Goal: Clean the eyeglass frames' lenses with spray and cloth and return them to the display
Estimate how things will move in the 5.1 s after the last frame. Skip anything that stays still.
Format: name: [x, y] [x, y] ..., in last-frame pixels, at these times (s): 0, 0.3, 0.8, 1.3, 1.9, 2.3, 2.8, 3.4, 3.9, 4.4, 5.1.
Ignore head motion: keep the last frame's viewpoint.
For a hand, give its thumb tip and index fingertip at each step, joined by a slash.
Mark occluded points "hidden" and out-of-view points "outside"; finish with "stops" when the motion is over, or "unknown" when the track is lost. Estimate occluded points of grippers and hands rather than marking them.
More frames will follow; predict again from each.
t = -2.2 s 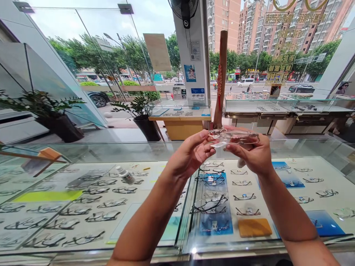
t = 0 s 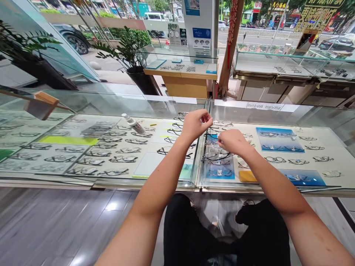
clear pinkish eyeglasses: [214, 132] [216, 131] [219, 131] [224, 127] [224, 127] [224, 127] hidden hidden hidden hidden hidden
black thin-framed eyeglasses: hidden hidden [215, 147] [215, 142] [220, 136] [220, 120] [221, 120] [226, 119] [227, 117] [231, 114] [232, 115]
beige cleaning cloth: hidden hidden hidden hidden [258, 138] [259, 136] [262, 130] stops
left hand: [211, 120]/[208, 122] [211, 120]/[208, 122] [212, 124]/[210, 126] [216, 134]/[216, 135] [217, 135]/[216, 137] [220, 120]/[217, 123] [223, 119]/[220, 121] [227, 127]/[224, 120] [225, 124]/[223, 118] [227, 128]/[225, 122] [228, 128]/[226, 123]
right hand: [220, 141]/[222, 144] [219, 145]/[219, 144] [220, 151]/[220, 153] [219, 149]/[221, 152] [248, 123]/[249, 123] [244, 115]/[243, 119] [222, 124]/[223, 126] [228, 121]/[230, 124] [233, 118]/[234, 121] [250, 108]/[253, 108] [234, 118]/[243, 106]

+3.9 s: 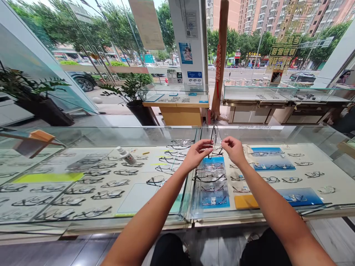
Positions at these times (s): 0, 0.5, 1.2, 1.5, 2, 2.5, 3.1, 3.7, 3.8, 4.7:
black thin-framed eyeglasses: [215, 142] [218, 139] [220, 140] [214, 136] [214, 136] [222, 141] [222, 139] [226, 136] [227, 136] [216, 149]
small white spray bottle: [126, 156] [126, 156] [126, 156] [126, 156] [126, 156] [126, 156] [121, 154] [163, 135] [177, 129] [203, 148]
left hand: [214, 148]/[212, 142] [216, 151]/[215, 146] [217, 152]/[215, 147] [212, 146]/[210, 142] [213, 149]/[204, 141] [205, 143]/[201, 143] [134, 150]/[114, 148] [171, 133]/[166, 133] [185, 126]/[182, 129] [210, 142]/[206, 151]
right hand: [220, 142]/[222, 145] [235, 132]/[237, 131] [223, 142]/[229, 131] [226, 145]/[226, 134] [214, 145]/[211, 140] [217, 141]/[215, 145] [219, 141]/[218, 145] [223, 136]/[220, 140] [224, 136]/[220, 139] [213, 151]/[213, 159]

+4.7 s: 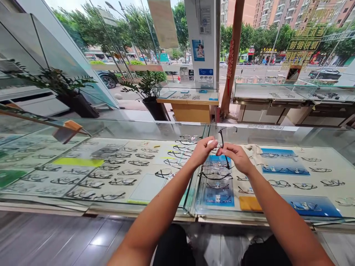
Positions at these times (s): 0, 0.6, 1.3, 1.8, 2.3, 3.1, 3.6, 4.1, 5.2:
black thin-framed eyeglasses: [224, 146] [231, 141] [234, 140] [238, 138] [257, 130] [269, 129] [271, 131] [249, 133] [250, 136]
beige cleaning cloth: [253, 152] [253, 152] [253, 152] [253, 152] [253, 152] [253, 152] [256, 143] [211, 144] [225, 146]
small white spray bottle: [210, 145] [212, 147] [209, 142] [201, 138] [198, 139] stops
left hand: [217, 140]/[213, 148] [221, 143]/[215, 152] [215, 139]/[213, 147] [204, 139]/[201, 141] [201, 141]/[198, 137] [249, 141]/[246, 148] [249, 132]/[247, 133] [208, 137]/[206, 129] [222, 137]/[221, 138]
right hand: [220, 148]/[219, 156] [228, 141]/[225, 149] [230, 139]/[226, 145] [234, 137]/[230, 143] [255, 127]/[251, 132] [271, 123]/[264, 128] [270, 123]/[264, 128] [248, 130]/[243, 134] [246, 134]/[241, 139]

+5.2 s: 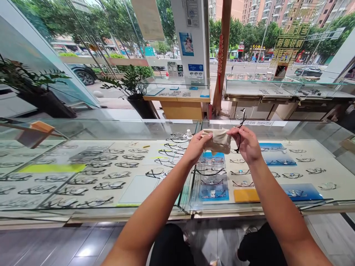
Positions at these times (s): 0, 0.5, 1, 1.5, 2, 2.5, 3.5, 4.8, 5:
black thin-framed eyeglasses: [241, 130] [232, 130] [228, 133] [226, 132] [229, 132] [228, 133] stops
beige cleaning cloth: [217, 140] [218, 143] [220, 150] [217, 154] [222, 151] [222, 152] [219, 147] [217, 151] [216, 151]
left hand: [214, 133]/[213, 134] [215, 136]/[210, 140] [222, 145]/[217, 146] [221, 142]/[223, 139] [222, 145]/[228, 140] [222, 145]/[227, 141] [221, 140]/[224, 140] [217, 135]/[219, 142] [218, 135]/[215, 145]
right hand: [238, 128]/[233, 134] [229, 130]/[224, 136] [225, 134]/[219, 139] [224, 136]/[217, 139] [228, 133]/[220, 138] [224, 136]/[217, 139] [226, 134]/[217, 134] [221, 138]/[216, 137] [224, 135]/[220, 137]

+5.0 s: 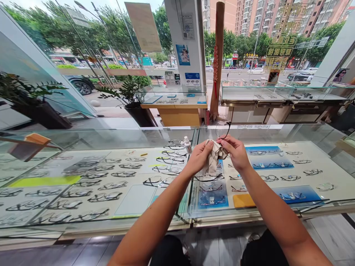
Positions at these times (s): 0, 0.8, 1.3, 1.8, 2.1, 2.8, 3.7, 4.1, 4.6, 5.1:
black thin-framed eyeglasses: [222, 139] [221, 144] [220, 143] [217, 146] [215, 145] [216, 146] stops
beige cleaning cloth: [212, 157] [205, 151] [207, 149] [206, 150] [208, 150] [210, 149] [211, 153] [212, 155] [209, 159] [212, 151]
left hand: [215, 141]/[213, 151] [198, 129]/[205, 138] [203, 132]/[207, 144] [204, 134]/[210, 139] [213, 141]/[213, 140] [215, 145]/[212, 143] [219, 151]/[214, 146] [210, 140]/[210, 149] [217, 148]/[208, 151] [217, 150]/[213, 145]
right hand: [220, 141]/[217, 142] [218, 144]/[219, 150] [218, 145]/[219, 151] [213, 150]/[215, 154] [213, 150]/[217, 154] [216, 148]/[219, 154] [216, 151]/[217, 154] [216, 151]/[219, 156] [214, 155]/[214, 157] [216, 151]/[218, 154]

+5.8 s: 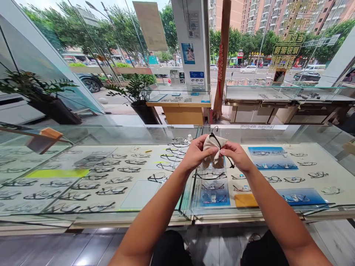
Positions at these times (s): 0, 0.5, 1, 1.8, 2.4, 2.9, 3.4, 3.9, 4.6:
black thin-framed eyeglasses: [219, 147] [220, 147] [218, 150] [221, 148] [220, 147] [218, 150] [234, 137] [234, 137] [229, 137]
beige cleaning cloth: [214, 151] [215, 152] [212, 157] [216, 153] [216, 152] [213, 155] [208, 148] [213, 154] [219, 157]
left hand: [220, 149]/[215, 144] [214, 141]/[213, 146] [216, 142]/[210, 149] [216, 145]/[216, 145] [212, 138]/[214, 146] [211, 136]/[210, 147] [204, 129]/[206, 131] [216, 138]/[211, 140] [225, 148]/[217, 144]
right hand: [218, 150]/[216, 152] [220, 149]/[221, 154] [215, 155]/[214, 157] [220, 149]/[222, 154] [221, 148]/[221, 154] [217, 152]/[215, 156] [234, 134]/[233, 139] [232, 134]/[230, 138] [228, 136]/[226, 141]

